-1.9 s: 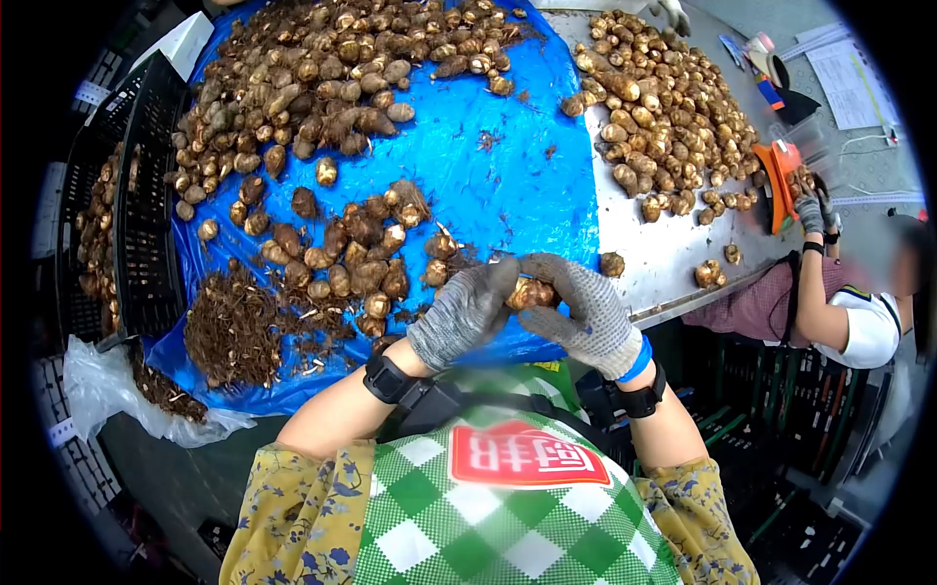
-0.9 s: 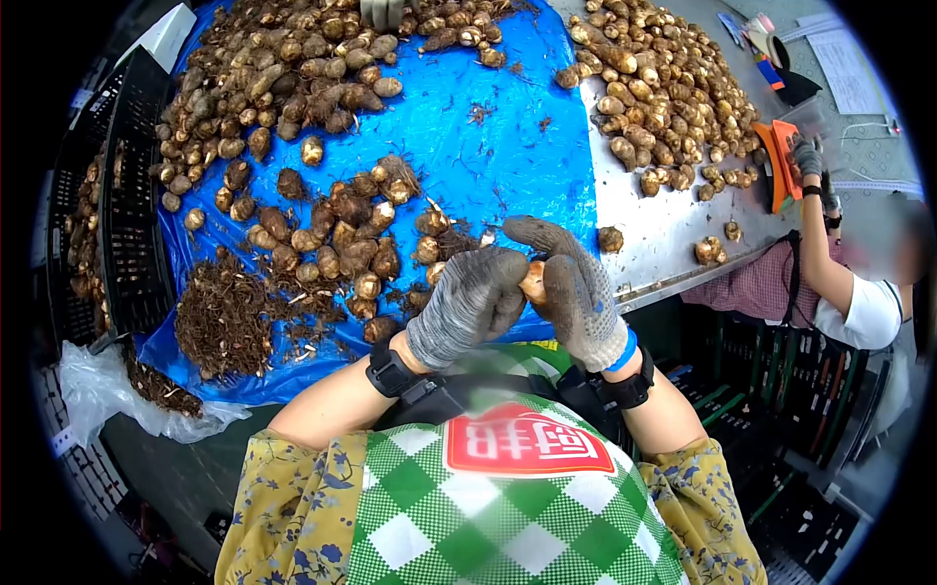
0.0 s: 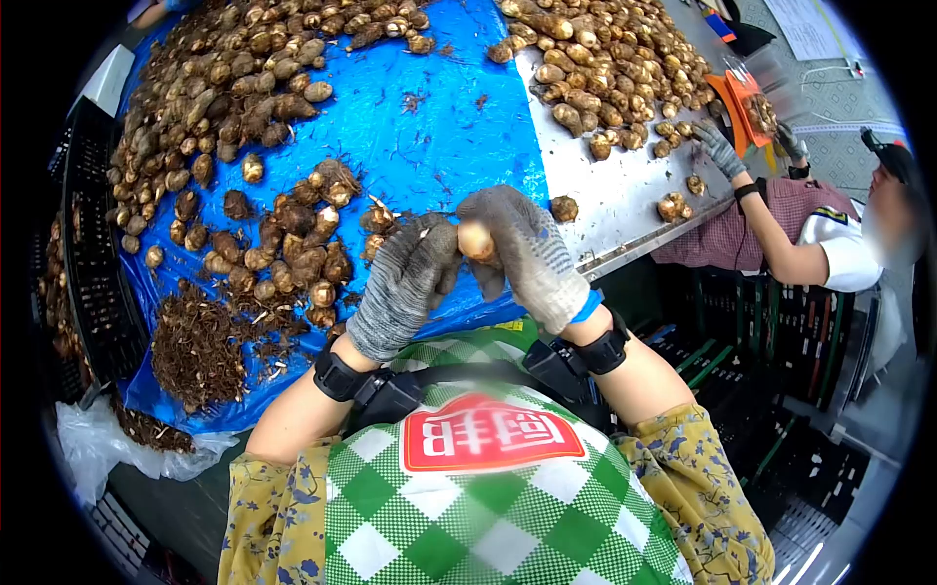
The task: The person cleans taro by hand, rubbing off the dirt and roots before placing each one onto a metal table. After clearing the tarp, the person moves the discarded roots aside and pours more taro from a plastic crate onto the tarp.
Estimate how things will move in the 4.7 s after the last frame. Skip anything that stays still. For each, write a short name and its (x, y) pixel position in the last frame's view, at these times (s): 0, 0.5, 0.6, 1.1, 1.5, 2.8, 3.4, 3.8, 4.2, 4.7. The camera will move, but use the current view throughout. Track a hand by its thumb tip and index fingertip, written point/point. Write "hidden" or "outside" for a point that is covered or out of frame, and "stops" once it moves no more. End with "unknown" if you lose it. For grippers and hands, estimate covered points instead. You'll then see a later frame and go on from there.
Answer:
small brown taro: (474, 240) (526, 211) (512, 220) (617, 154) hidden hidden hidden hidden hidden hidden
round brown taro: (564, 209) (564, 209) (564, 209) (564, 209) (545, 208) (618, 189) stops
knobby brown taro: (373, 247) (373, 247) (373, 247) (373, 247) (373, 247) (430, 247) (448, 278) (430, 246) (441, 271) (450, 254)
left hand: (458, 265)/(468, 232) (446, 209)/(452, 250) (458, 205)/(465, 243) (347, 156)/(356, 180) (311, 222)/(326, 246) (381, 214)/(400, 205) (451, 292)/(457, 263) (420, 256)/(433, 222) (445, 270)/(449, 252) (442, 266)/(448, 240)
right hand: (475, 240)/(466, 223) (564, 171)/(476, 186) (516, 196)/(467, 197) (639, 144)/(601, 132) (537, 188)/(533, 202) (420, 286)/(421, 220) (444, 243)/(464, 255) (435, 277)/(447, 234) (439, 318)/(468, 301) (440, 285)/(471, 250)

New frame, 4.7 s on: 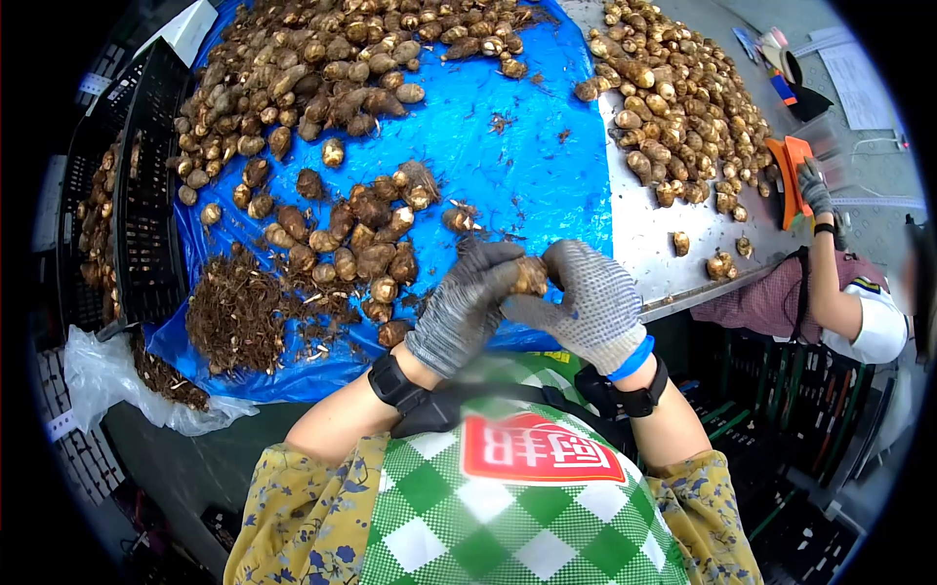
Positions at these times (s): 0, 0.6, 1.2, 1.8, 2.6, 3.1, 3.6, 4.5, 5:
knobby brown taro: (529, 276) (539, 297) (532, 278) (650, 223) hidden hidden hidden hidden hidden
taro with a pale tip: (460, 218) (460, 218) (460, 218) (463, 218) (509, 284) (515, 272) (522, 288) (522, 287) (532, 297)
left hand: (523, 287)/(530, 263) (537, 302)/(540, 276) (524, 281)/(535, 288) (456, 219)/(461, 206) (516, 315)/(516, 273) (508, 287)/(517, 252) (500, 296)/(538, 268) (516, 288)/(529, 268) (527, 300)/(539, 310)
right hand: (518, 304)/(552, 277) (546, 289)/(540, 279) (522, 305)/(521, 250) (694, 232)/(662, 238) (523, 280)/(522, 285) (552, 276)/(548, 278) (542, 292)/(540, 298) (526, 323)/(545, 332) (533, 311)/(515, 276)

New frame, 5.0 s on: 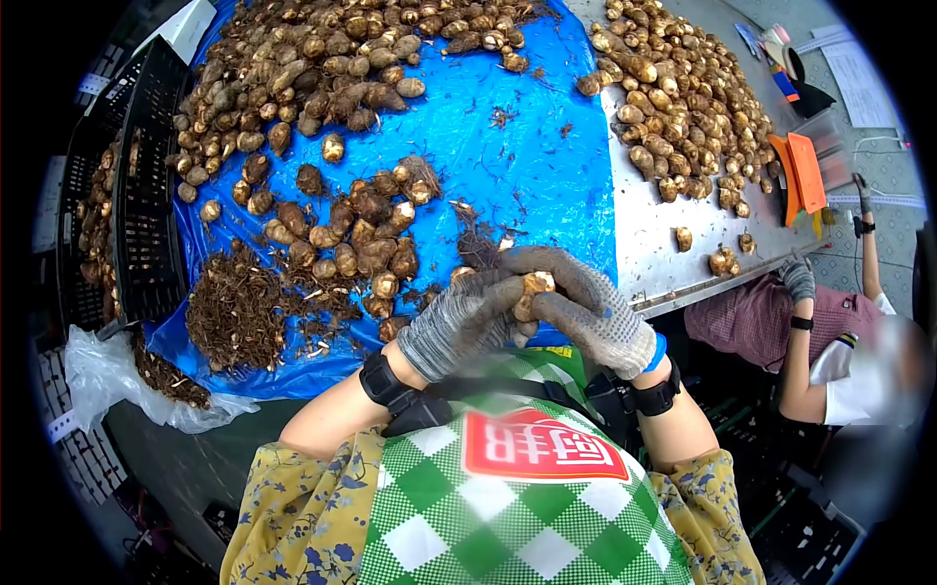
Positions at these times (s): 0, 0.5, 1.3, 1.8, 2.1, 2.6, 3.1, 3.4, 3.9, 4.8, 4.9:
taro with a pale tip: (534, 292) (542, 276) (351, 211) hidden hidden hidden hidden hidden hidden hidden hidden
large round taro: (463, 276) (463, 276) (463, 276) (463, 276) (463, 276) (477, 297) (507, 275) (533, 288) (524, 274) (544, 262) (545, 262)
left hand: (529, 296)/(541, 306) (544, 317)/(557, 268) (357, 224)/(382, 203) (86, 243)/(91, 225) (269, 193)/(299, 176) (473, 307)/(470, 274) (521, 317)/(513, 258) (534, 304)/(536, 265) (543, 310)/(537, 238) (534, 265)/(544, 239) (533, 262)/(544, 240)
right hand: (535, 307)/(517, 271) (570, 241)/(529, 242) (554, 290)/(544, 236) (559, 273)/(552, 245) (545, 247)/(543, 265) (558, 246)/(549, 266) (505, 285)/(517, 268) (550, 273)/(551, 250) (533, 268)/(531, 292) (540, 285)/(562, 289) (533, 285)/(554, 294)

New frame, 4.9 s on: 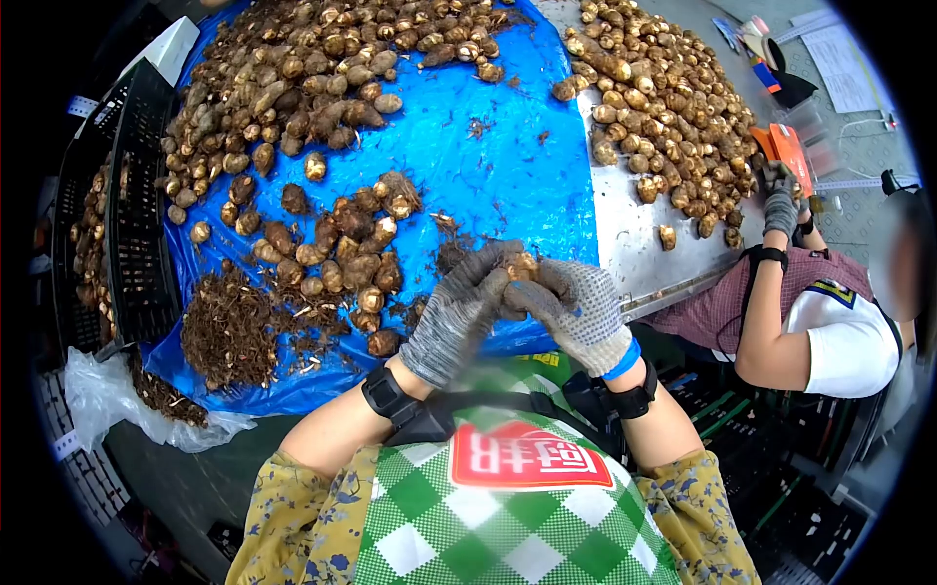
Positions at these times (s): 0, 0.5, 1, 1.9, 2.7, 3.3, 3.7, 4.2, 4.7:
large round taro: (520, 271) (505, 276) (511, 302) (512, 294) (507, 297) (507, 303) (498, 287) (508, 315) (502, 311)
left hand: (508, 271)/(520, 249) (475, 258)/(509, 257) (506, 282)/(522, 292) (509, 292)/(520, 274) (496, 282)/(516, 270) (510, 310)/(522, 278) (510, 316)/(510, 265) (520, 347)/(515, 295) (519, 345)/(515, 288)
right hand: (509, 294)/(532, 302) (537, 279)/(547, 275) (527, 290)/(540, 300) (544, 272)/(541, 272) (541, 287)/(557, 296) (531, 295)/(539, 304) (539, 289)/(544, 286) (526, 307)/(532, 317) (514, 312)/(543, 320)

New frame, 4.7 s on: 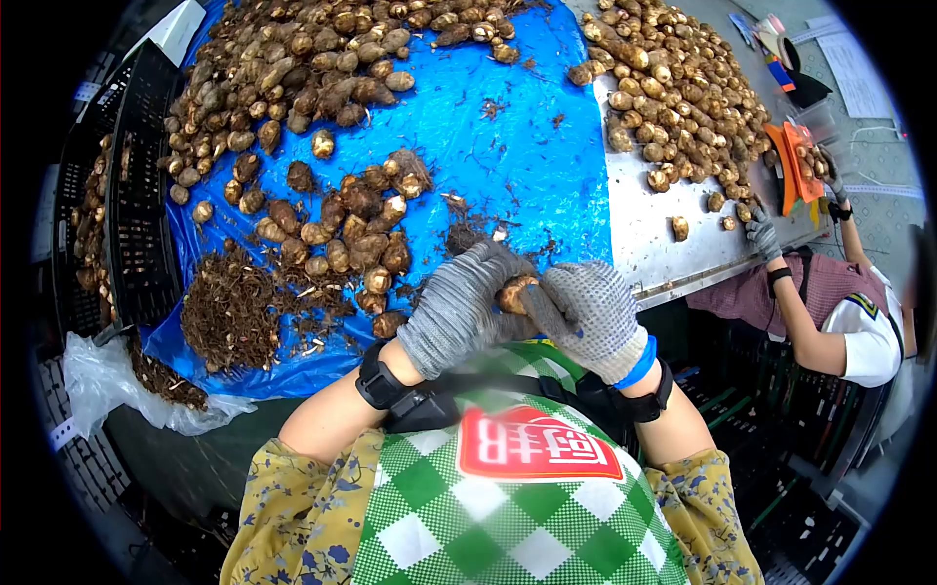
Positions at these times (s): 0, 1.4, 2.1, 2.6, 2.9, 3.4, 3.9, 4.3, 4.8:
large round taro: (517, 294) (521, 280) (527, 281) (527, 281) (528, 272) (520, 278) (519, 299) (516, 263) (528, 280)
left hand: (533, 330)/(530, 271) (536, 292)/(541, 265) (526, 276)/(537, 262) (513, 281)/(534, 249) (514, 270)/(531, 247) (535, 291)/(534, 255) (503, 259)/(511, 262) (492, 245)/(530, 243) (523, 294)/(534, 256)
right hand: (530, 295)/(559, 305) (521, 313)/(544, 289) (520, 313)/(541, 268) (563, 276)/(568, 275) (528, 302)/(546, 278) (513, 308)/(525, 253) (511, 332)/(526, 273) (524, 300)/(551, 250) (561, 270)/(575, 270)

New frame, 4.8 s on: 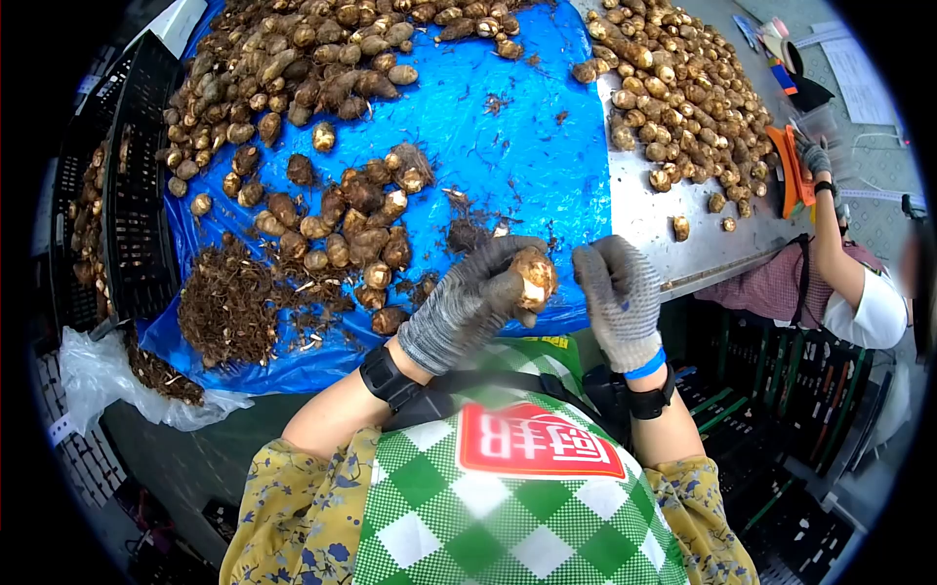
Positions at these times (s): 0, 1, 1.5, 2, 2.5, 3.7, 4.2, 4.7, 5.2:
clump of discarded roots and dirt: (230, 303) (230, 303) (230, 303) (230, 303) (230, 303) (243, 316) (237, 300) (233, 299) (194, 323)
left hand: (528, 292)/(539, 253) (536, 311)/(528, 245) (537, 311)/(525, 223) (551, 294)/(551, 229) (343, 304)/(330, 269) (228, 323)/(204, 290) (224, 357)/(194, 290) (223, 335)/(203, 278) (182, 380)/(153, 328)
right hand: (566, 268)/(579, 268) (531, 274)/(551, 284) (525, 275)/(529, 256) (531, 251)/(511, 220) (671, 147)/(673, 133) (272, 370)/(271, 346) (220, 331)/(247, 292) (193, 322)/(222, 284) (169, 361)/(172, 310)

